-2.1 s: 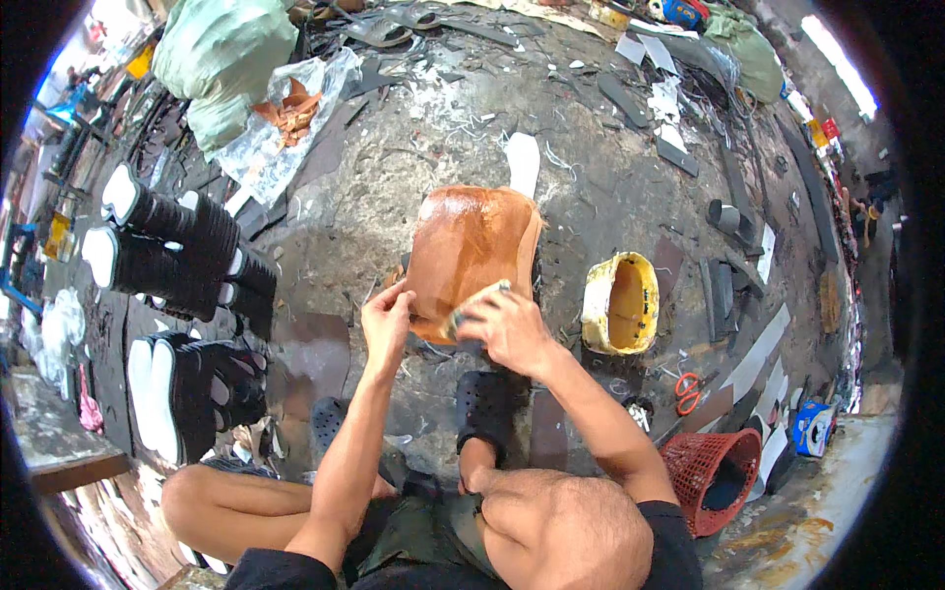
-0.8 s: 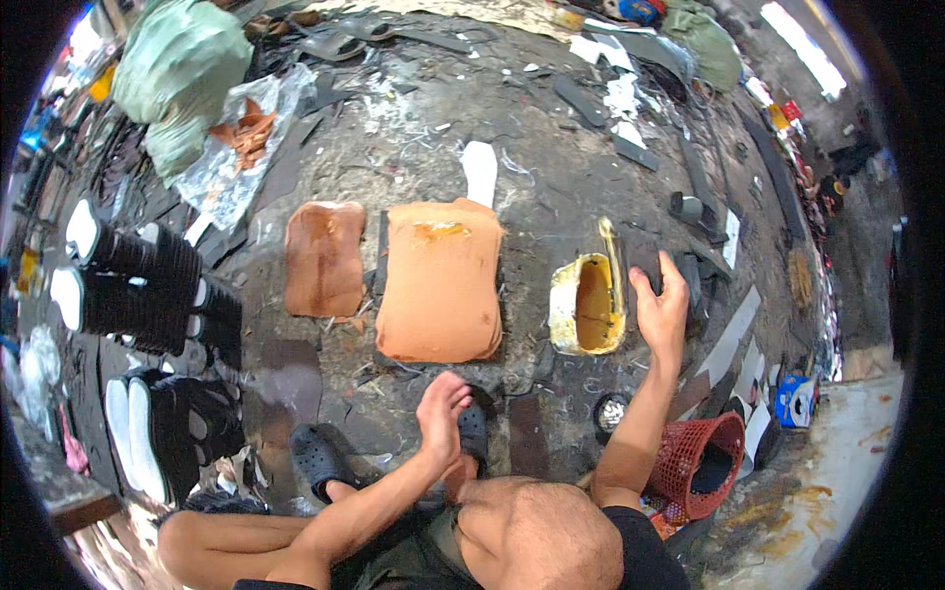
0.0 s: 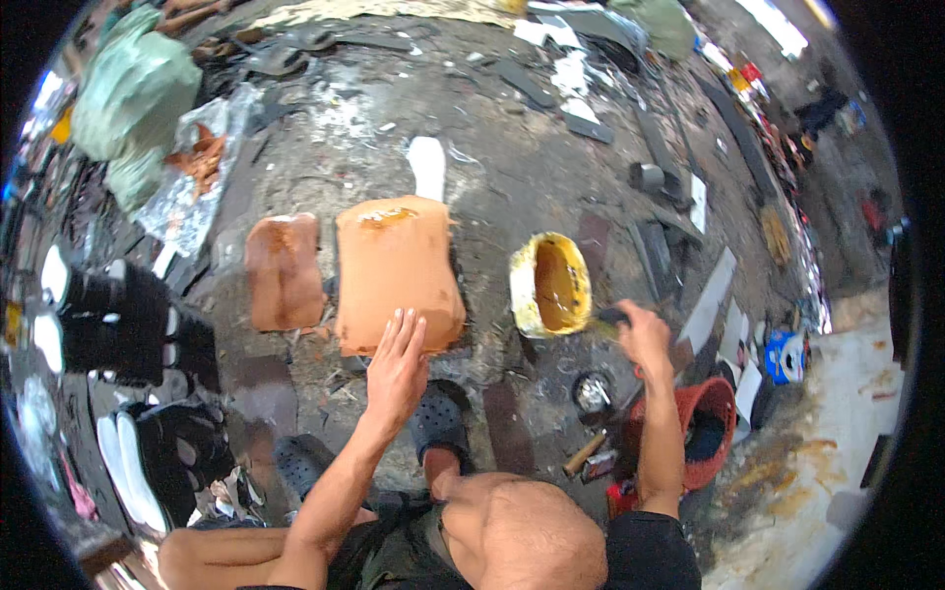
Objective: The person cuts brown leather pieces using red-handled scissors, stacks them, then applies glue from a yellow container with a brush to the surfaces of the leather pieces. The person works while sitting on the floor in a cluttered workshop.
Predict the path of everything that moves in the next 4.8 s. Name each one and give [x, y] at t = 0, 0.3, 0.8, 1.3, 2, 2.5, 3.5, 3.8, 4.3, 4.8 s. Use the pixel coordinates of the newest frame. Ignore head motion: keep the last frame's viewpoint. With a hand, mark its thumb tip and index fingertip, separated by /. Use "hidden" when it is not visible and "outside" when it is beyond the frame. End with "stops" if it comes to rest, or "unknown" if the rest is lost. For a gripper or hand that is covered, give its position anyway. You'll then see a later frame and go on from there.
dark flat glue brush: [608, 317] [504, 225] [392, 193] [369, 211] [389, 226] [428, 217] [397, 346] [414, 346] [416, 304] [420, 228]
brown leather piece: [397, 276] [397, 276] [397, 276] [397, 276] [397, 276] [397, 276] [397, 279] [396, 271] [271, 278] [283, 275]
left hand: [419, 357]/[424, 324] [397, 361]/[404, 329] [408, 369]/[413, 332] [413, 350]/[415, 306] [430, 345]/[432, 312] [429, 358]/[433, 330] [346, 344]/[342, 325] [369, 330]/[348, 314] [245, 328]/[227, 321] [410, 371]/[412, 336]
right hand: [629, 321]/[627, 303] [514, 225]/[522, 201] [399, 212]/[404, 192] [380, 222]/[361, 213] [415, 235]/[383, 215] [451, 222]/[431, 216] [420, 355]/[397, 347] [420, 371]/[399, 364] [453, 327]/[423, 297] [422, 241]/[433, 211]

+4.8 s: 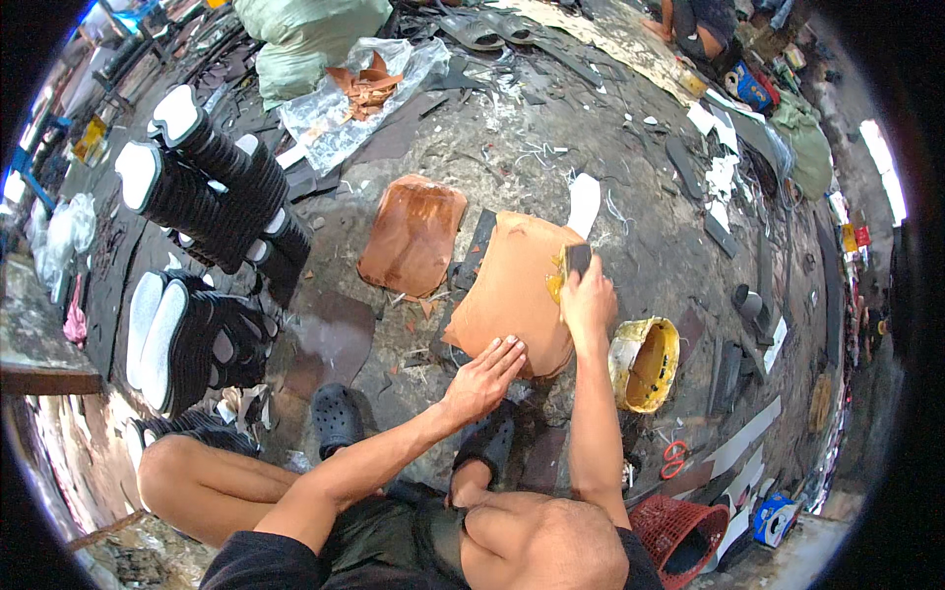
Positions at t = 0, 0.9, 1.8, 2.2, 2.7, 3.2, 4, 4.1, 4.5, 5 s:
dark flat glue brush: [576, 261] [448, 351] [594, 276] [554, 286] [543, 299] [521, 362] [580, 282] [560, 263] [467, 217] [353, 276]
brown leather piece: [515, 294] [515, 294] [515, 294] [515, 294] [524, 292] [536, 292] [419, 233] stops
left hand: [501, 382]/[522, 353] [530, 437]/[542, 420] [518, 393]/[540, 365] [520, 362]/[540, 327] [452, 320]/[450, 299] [490, 323]/[478, 308] [382, 255]/[362, 234] [421, 282]/[411, 258] [494, 365]/[500, 341] [549, 389]/[551, 377]
right hand: [573, 274]/[592, 251] [471, 367]/[454, 349] [599, 298]/[583, 285] [573, 298]/[558, 277] [562, 314]/[542, 297] [515, 384]/[503, 371] [587, 306]/[582, 275] [581, 290]/[576, 257] [472, 234]/[464, 204] [386, 291]/[373, 270]

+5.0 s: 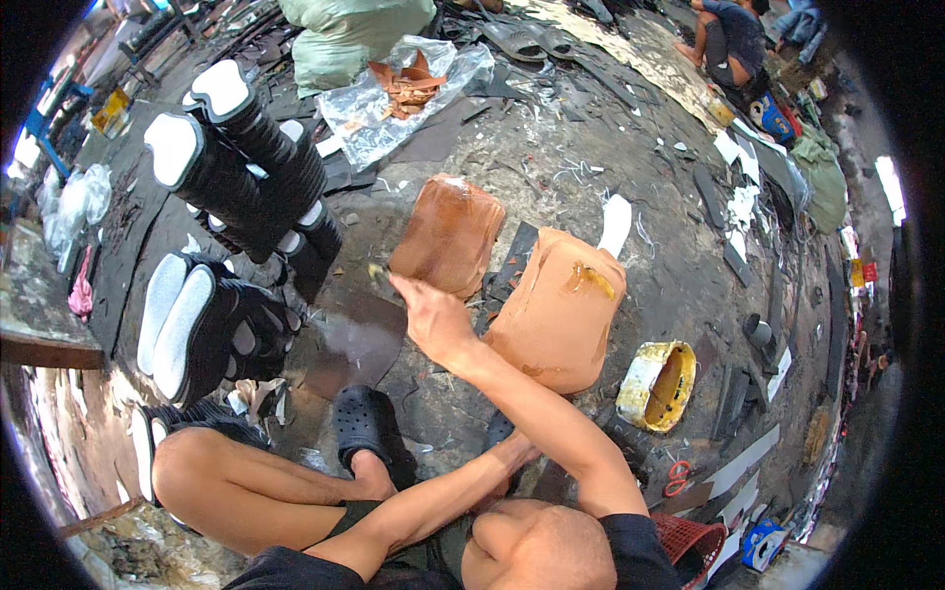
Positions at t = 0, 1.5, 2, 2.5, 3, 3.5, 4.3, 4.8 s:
dark flat glue brush: [385, 279] [537, 269] [606, 304] [578, 261] [596, 328] [597, 270] [544, 293] [539, 334]
left hand: [567, 400]/[569, 389] [543, 378]/[575, 353] [554, 412]/[580, 388] [542, 390]/[563, 363] [540, 384]/[565, 357] [544, 371]/[578, 346] [534, 394]/[556, 354] [485, 361]/[482, 336]
right hand: [419, 297]/[407, 275] [557, 281]/[542, 261] [621, 326]/[622, 299] [593, 272]/[575, 266] [610, 330]/[604, 309] [610, 281]/[602, 268] [577, 293]/[563, 274] [558, 345]/[543, 331]

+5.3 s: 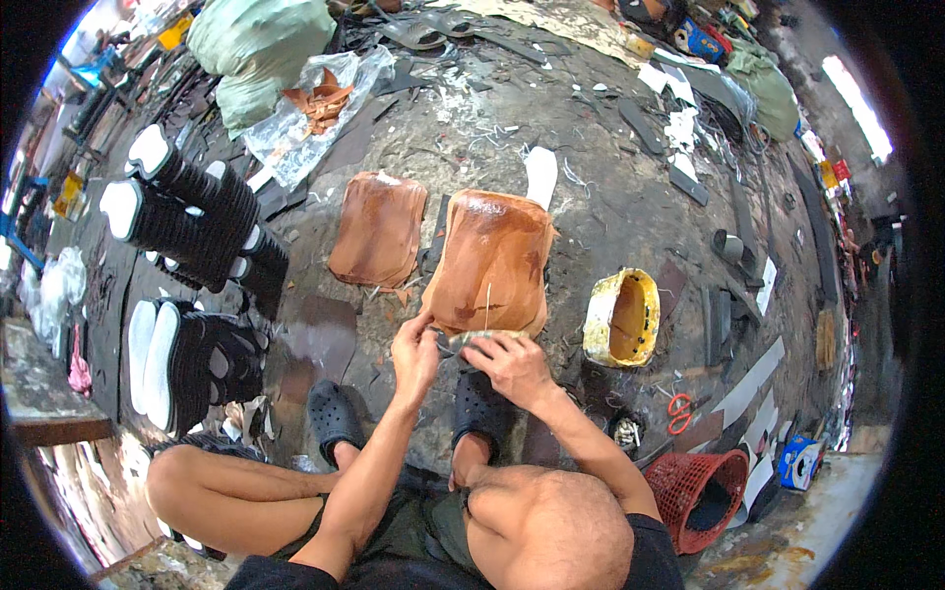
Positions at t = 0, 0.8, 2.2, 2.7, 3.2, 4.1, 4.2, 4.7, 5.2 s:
dark flat glue brush: [475, 341] [636, 318] [644, 218] [482, 182] [473, 214] [517, 204] [481, 234] [540, 250] [535, 245]
brown leather piece: [489, 265] [381, 212] [380, 228] stops
left hand: [434, 330]/[430, 307] [357, 246]/[344, 241] [460, 342]/[478, 310] [482, 349]/[498, 316] [484, 341]/[503, 302] [503, 351]/[518, 322] [500, 351]/[515, 323] [502, 347]/[518, 315] [451, 324]/[449, 301]
right hand: [493, 361]/[473, 348] [644, 325]/[656, 311] [652, 226]/[664, 202] [492, 197]/[489, 182] [495, 224]/[476, 208] [524, 214]/[501, 213] [512, 228]/[493, 231] [550, 267]/[545, 246] [538, 263]/[525, 247]

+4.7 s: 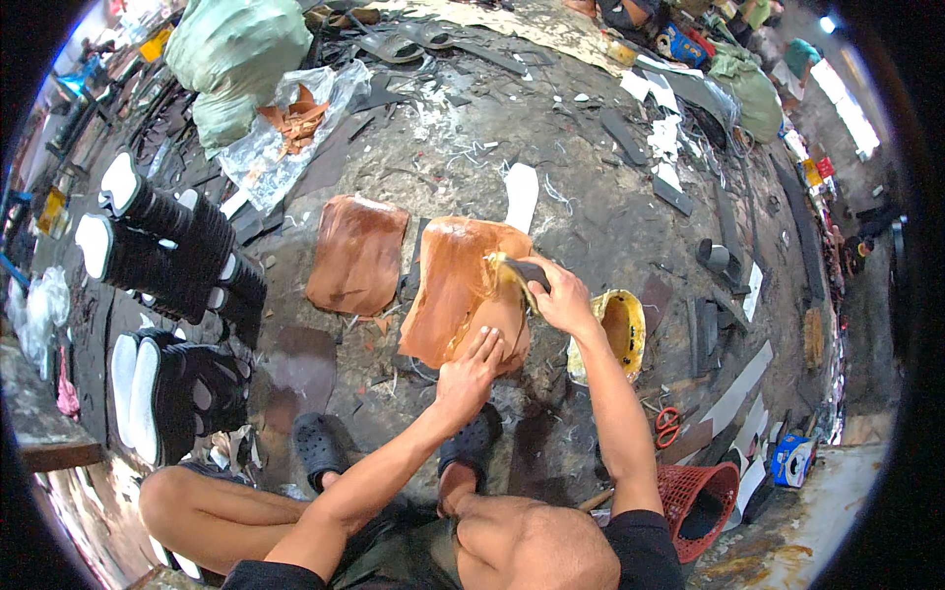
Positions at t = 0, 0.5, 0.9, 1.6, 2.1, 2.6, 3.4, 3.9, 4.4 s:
dark flat glue brush: [521, 274] [515, 270] [490, 292] [437, 356] [459, 394] [581, 336] [478, 218] [481, 218] [460, 255]
brown leather piece: [467, 294] [467, 294] [463, 292] [464, 289] [478, 290] [369, 222] [351, 260] stops
left hand: [484, 374]/[499, 342] [431, 354]/[428, 331] [402, 349]/[391, 325] [401, 356]/[398, 335] [438, 302]/[424, 285] [335, 251]/[326, 247] [450, 384]/[469, 356] [463, 370]/[488, 339] [484, 367]/[504, 327]
right hand: [532, 292]/[526, 270] [519, 289]/[505, 272] [498, 323]/[485, 300] [458, 369]/[440, 356] [490, 417]/[469, 396] [582, 349]/[592, 323] [482, 234]/[490, 211] [495, 223]/[485, 208] [473, 256]/[459, 243]

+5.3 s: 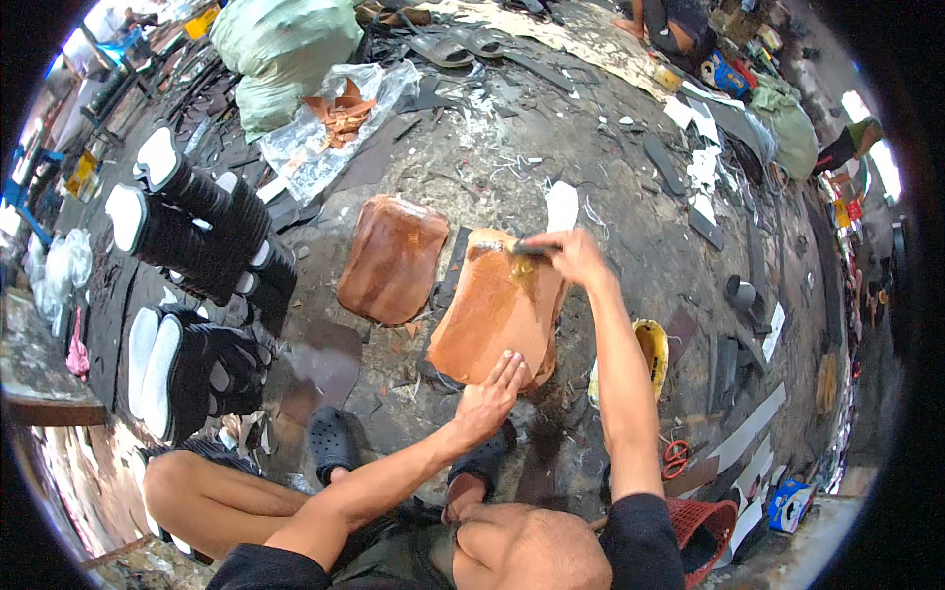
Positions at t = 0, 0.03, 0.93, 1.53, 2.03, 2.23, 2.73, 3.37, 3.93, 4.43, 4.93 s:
dark flat glue brush: [532, 249] [538, 246] [543, 280] [484, 308] [467, 344] [479, 373] [512, 387] [575, 290] [486, 268] [432, 336] [468, 344]
brown leather piece: [496, 307] [496, 307] [496, 307] [496, 307] [493, 302] [498, 303] [521, 200] [382, 257] stops
left hand: [502, 392]/[516, 361] [501, 391]/[517, 360] [497, 374]/[516, 341] [482, 384]/[489, 347] [421, 347]/[419, 326] [428, 344]/[428, 324] [457, 187]/[448, 172] [464, 370]/[470, 339] [467, 380]/[484, 344] [380, 320]/[377, 305] [389, 327]/[388, 312]
right hand: [533, 266]/[513, 257] [537, 258]/[518, 250] [550, 300]/[551, 278] [514, 311]/[493, 296] [488, 356]/[471, 342] [483, 389]/[467, 377] [532, 408]/[517, 384] [580, 294]/[581, 270] [505, 267]/[488, 252] [461, 336]/[446, 327] [496, 344]/[478, 337]

